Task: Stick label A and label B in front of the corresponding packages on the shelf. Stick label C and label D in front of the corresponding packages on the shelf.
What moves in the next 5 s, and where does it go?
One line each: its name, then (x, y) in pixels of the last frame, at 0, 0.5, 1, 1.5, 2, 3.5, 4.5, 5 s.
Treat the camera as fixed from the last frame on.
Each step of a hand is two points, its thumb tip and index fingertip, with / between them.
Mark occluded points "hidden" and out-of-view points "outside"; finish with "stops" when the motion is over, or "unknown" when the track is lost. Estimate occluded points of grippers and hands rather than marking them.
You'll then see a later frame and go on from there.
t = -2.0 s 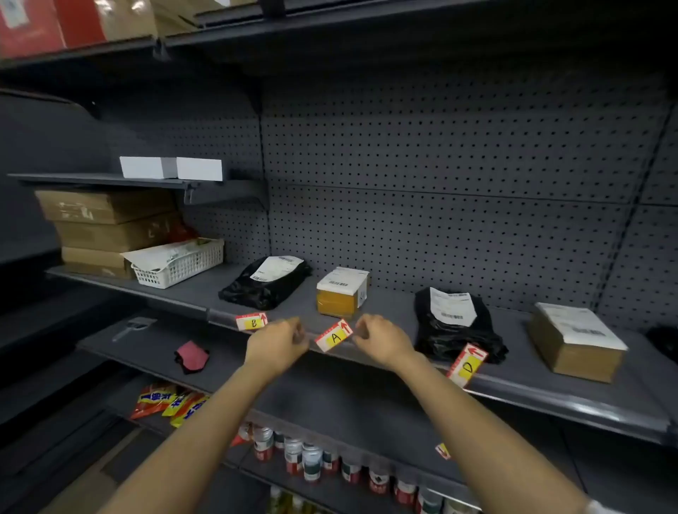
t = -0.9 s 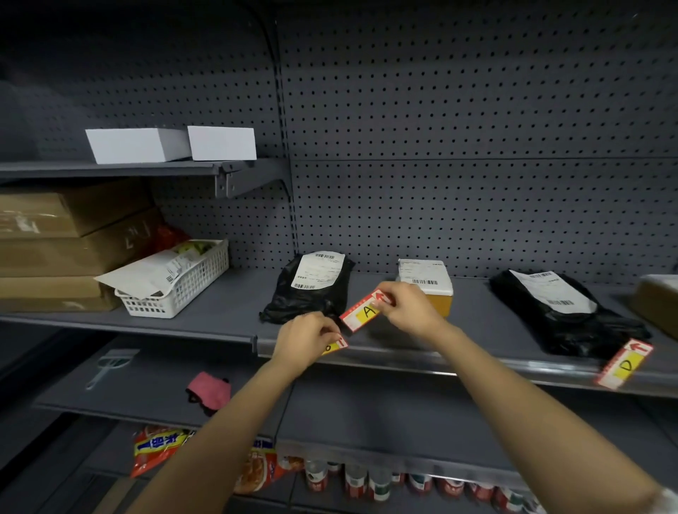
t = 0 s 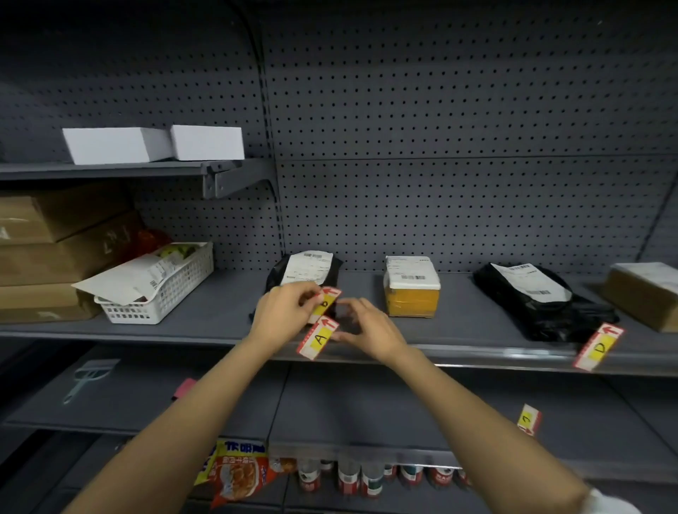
red and yellow label B: (323, 304) (447, 321) (454, 329) (436, 346) (429, 341) stops
red and yellow label C: (529, 420) (529, 420) (529, 420) (529, 420) (529, 420) (520, 424) (530, 436) (606, 425)
left hand: (320, 296)/(323, 296) (429, 355)/(422, 325) (405, 382)/(414, 350) (427, 362)/(415, 356) (499, 373)/(491, 359) (524, 434)/(519, 427) (538, 443)/(530, 433) (580, 397)/(572, 384)
right hand: (332, 338)/(336, 305) (451, 321)/(461, 325) (460, 330)/(472, 333) (442, 345)/(450, 342) (514, 341)/(522, 316) (526, 429)/(523, 422) (541, 447)/(536, 436) (619, 438)/(615, 431)

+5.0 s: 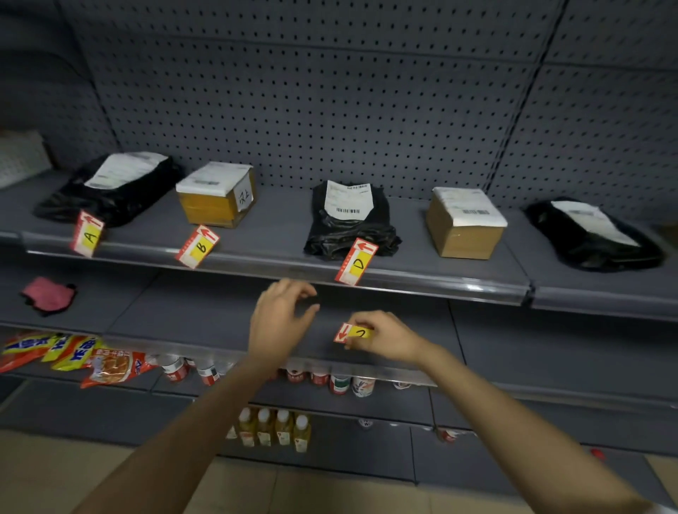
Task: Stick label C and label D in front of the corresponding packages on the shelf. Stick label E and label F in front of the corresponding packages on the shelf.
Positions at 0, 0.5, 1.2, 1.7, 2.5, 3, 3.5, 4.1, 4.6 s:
red and yellow label C: (355, 334) (396, 267) (355, 254) (350, 274) (348, 262) stops
red and yellow label D: (356, 262) (360, 261) (326, 265) (363, 245) (514, 269) (495, 273) (502, 271) (474, 278) (486, 276)
left hand: (315, 306)/(313, 294) (364, 255)/(362, 239) (322, 260)/(326, 245) (358, 242)/(361, 235) (459, 284)/(454, 272) (450, 303)/(445, 278) (446, 299)/(446, 285) (455, 289)/(452, 284) (603, 285)/(603, 287)
right hand: (346, 343)/(346, 337) (388, 256)/(394, 252) (351, 246)/(357, 241) (352, 261)/(364, 238) (523, 270)/(525, 262) (505, 271)/(507, 262) (510, 269)/(514, 262) (481, 274)/(481, 263) (625, 267)/(607, 264)

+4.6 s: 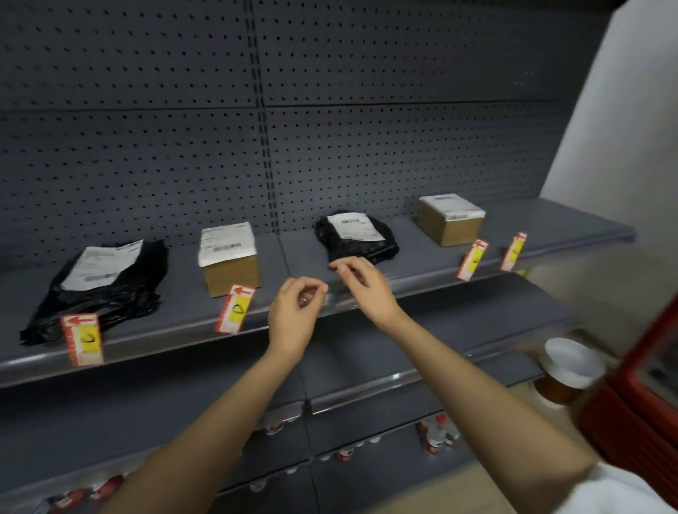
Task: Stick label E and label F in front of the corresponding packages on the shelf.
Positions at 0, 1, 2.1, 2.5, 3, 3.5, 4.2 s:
red and yellow label E: (472, 260) (463, 257) (380, 267) (378, 279) stops
red and yellow label F: (514, 251) (514, 251) (514, 251) (514, 251) (514, 251) (510, 251) (485, 257)
left hand: (324, 288)/(324, 290) (428, 266)/(428, 264) (353, 309)/(351, 297) (359, 297)/(355, 286) (467, 263)/(465, 255) (478, 266)/(475, 260) (447, 280)/(443, 272)
right hand: (339, 267)/(329, 267) (463, 246)/(459, 245) (385, 255)/(382, 250) (383, 269)/(381, 260) (514, 246)/(508, 235) (524, 242)/(516, 227) (485, 249)/(483, 245)

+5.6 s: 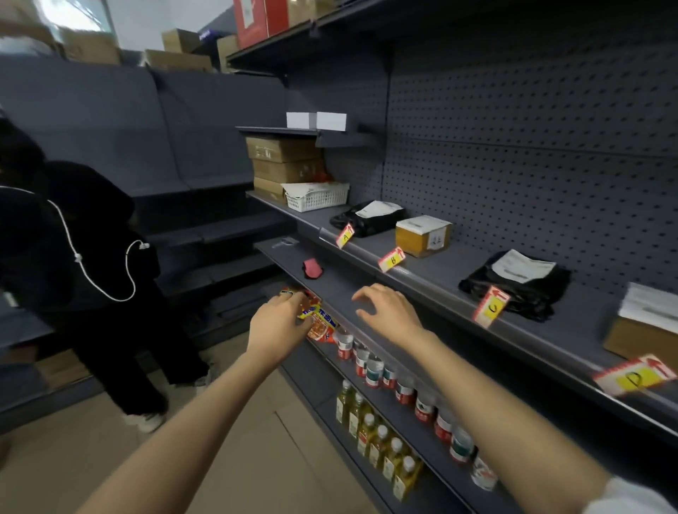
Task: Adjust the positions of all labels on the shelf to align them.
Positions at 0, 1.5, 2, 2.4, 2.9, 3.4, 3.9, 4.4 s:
red and yellow label A: (345, 235) (331, 236) (334, 240) stops
red and yellow label C: (490, 306) (490, 306) (490, 306) (490, 306) (490, 306) (490, 306) (490, 311) (493, 323)
left hand: (311, 316)/(304, 307) (322, 236)/(329, 232) (325, 235)/(330, 231) (358, 239)/(364, 236) (375, 252)/(379, 250) (373, 254)/(381, 252) (437, 285)/(447, 282) (458, 307)/(469, 298)
right hand: (357, 311)/(353, 297) (338, 235)/(340, 233) (340, 237)/(343, 236) (378, 242)/(385, 238) (400, 266)/(401, 267) (401, 264)/(404, 263) (488, 292)/(495, 286) (517, 326)/(511, 325)

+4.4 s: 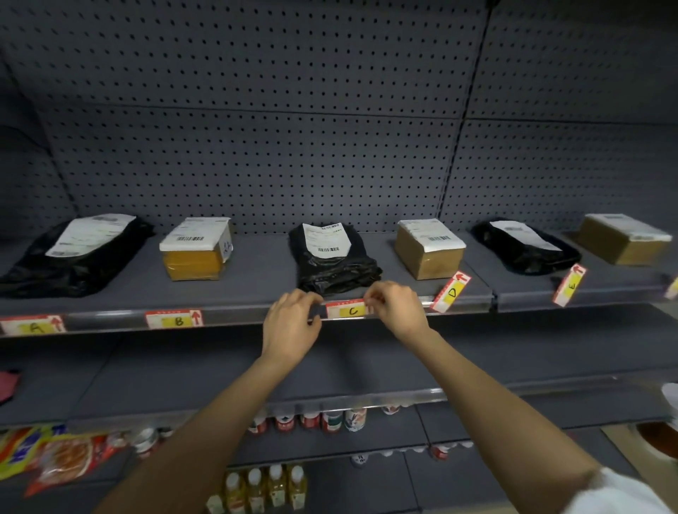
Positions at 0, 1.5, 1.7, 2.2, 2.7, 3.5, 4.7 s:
red and yellow label C: (349, 309) (332, 312) (332, 312) (332, 312) (332, 312) (332, 312) hidden
red and yellow label D: (450, 291) (447, 305) (440, 307) (447, 306) (431, 308) stops
red and yellow label E: (569, 285) (569, 285) (569, 285) (569, 285) (570, 290) (578, 299) (608, 299)
red and yellow label F: (673, 288) (673, 288) (673, 288) (673, 288) (673, 288) (673, 288) outside
left hand: (316, 316)/(320, 300) (427, 308)/(428, 294) (429, 311)/(430, 296) (455, 302)/(453, 285) (544, 298)/(548, 284) (564, 301)/(563, 289) outside
right hand: (373, 301)/(367, 303) (475, 294)/(472, 296) (472, 298)/(468, 300) (490, 293)/(485, 288) (582, 278)/(567, 266) (593, 292)/(582, 287) outside

